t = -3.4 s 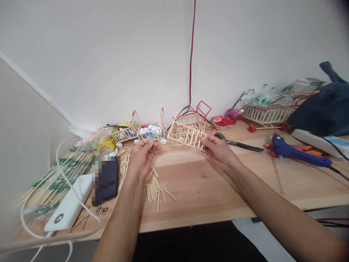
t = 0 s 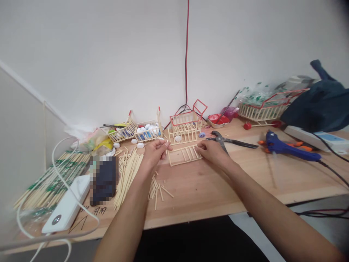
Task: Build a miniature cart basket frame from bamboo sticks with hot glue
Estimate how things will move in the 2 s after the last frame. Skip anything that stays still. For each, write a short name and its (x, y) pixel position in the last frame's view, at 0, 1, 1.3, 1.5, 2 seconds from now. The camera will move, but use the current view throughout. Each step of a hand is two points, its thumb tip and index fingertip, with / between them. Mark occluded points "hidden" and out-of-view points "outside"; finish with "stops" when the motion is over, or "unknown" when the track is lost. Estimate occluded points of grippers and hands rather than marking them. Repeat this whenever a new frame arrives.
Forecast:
short bamboo stick: (164, 145) (160, 144) (162, 145) (166, 150) (175, 155)
left hand: (171, 142)/(170, 144) (163, 139)/(161, 141) (165, 140)/(164, 142) (170, 143)/(168, 147) (175, 155)/(176, 158)
right hand: (197, 148)/(201, 153) (216, 125)/(213, 139) (224, 137)/(216, 141) (205, 154)/(196, 152) (192, 162)/(186, 160)

